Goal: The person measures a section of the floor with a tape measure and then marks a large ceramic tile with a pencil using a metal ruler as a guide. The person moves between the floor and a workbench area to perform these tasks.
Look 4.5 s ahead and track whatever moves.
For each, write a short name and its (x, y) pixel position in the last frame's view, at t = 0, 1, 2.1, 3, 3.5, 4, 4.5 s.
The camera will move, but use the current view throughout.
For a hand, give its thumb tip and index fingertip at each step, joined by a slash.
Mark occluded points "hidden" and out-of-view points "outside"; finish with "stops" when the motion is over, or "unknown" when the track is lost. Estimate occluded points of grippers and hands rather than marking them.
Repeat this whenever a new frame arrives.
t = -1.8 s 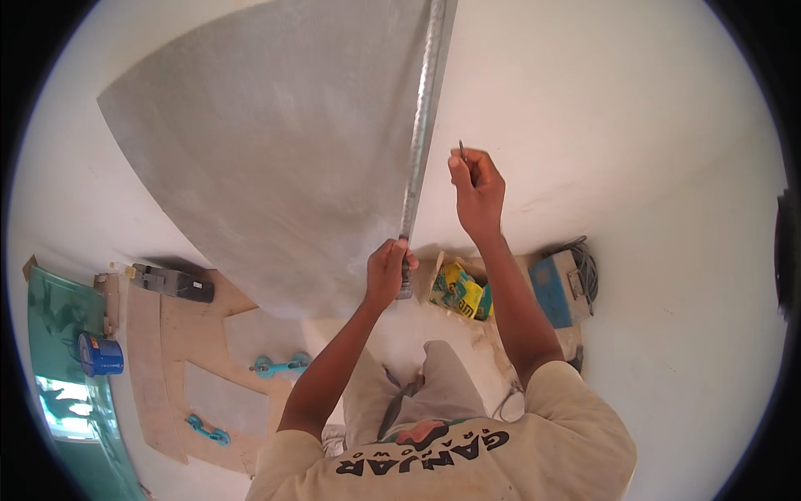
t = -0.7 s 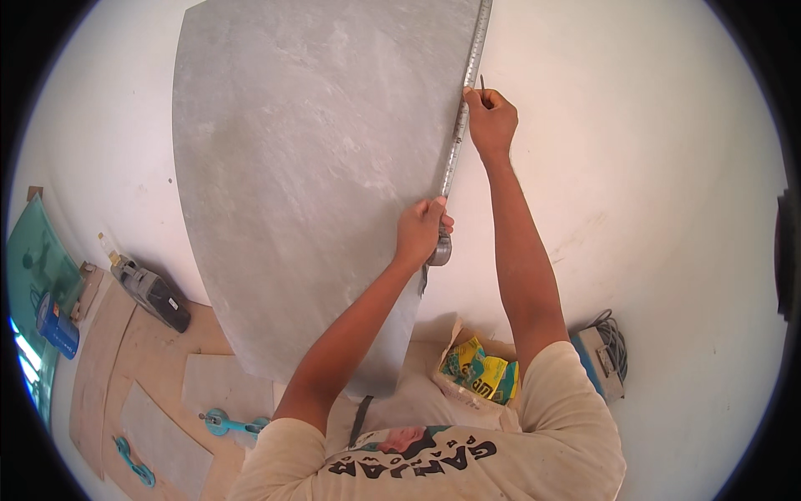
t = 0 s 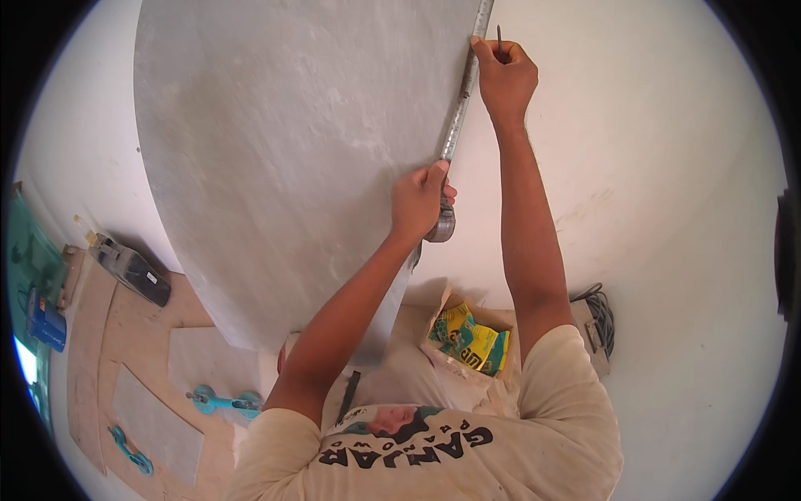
thin dark marking pencil: (499, 40) (464, 140) (463, 121) (460, 118) (454, 116) (458, 121) (467, 117)
right hand: (477, 41)/(484, 52) (467, 151)/(469, 143) (475, 130)/(474, 126) (471, 127)/(467, 119) (466, 123)/(465, 120) (472, 128)/(469, 124) (479, 128)/(475, 121)

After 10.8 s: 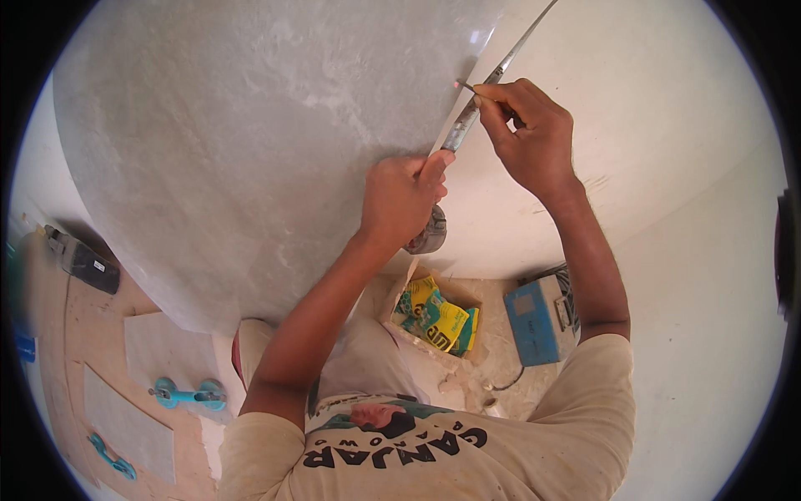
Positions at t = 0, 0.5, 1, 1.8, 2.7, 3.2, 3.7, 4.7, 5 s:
thin dark marking pencil: (472, 89) (535, 94) (575, 123) (486, 102) (479, 90) stops
right hand: (486, 106)/(482, 92) (543, 111)/(546, 103) (579, 138)/(582, 131) (500, 116)/(500, 108) (493, 105)/(493, 98) (492, 104)/(495, 105) (486, 100)/(488, 99) (492, 103)/(493, 101) (491, 104)/(491, 99)

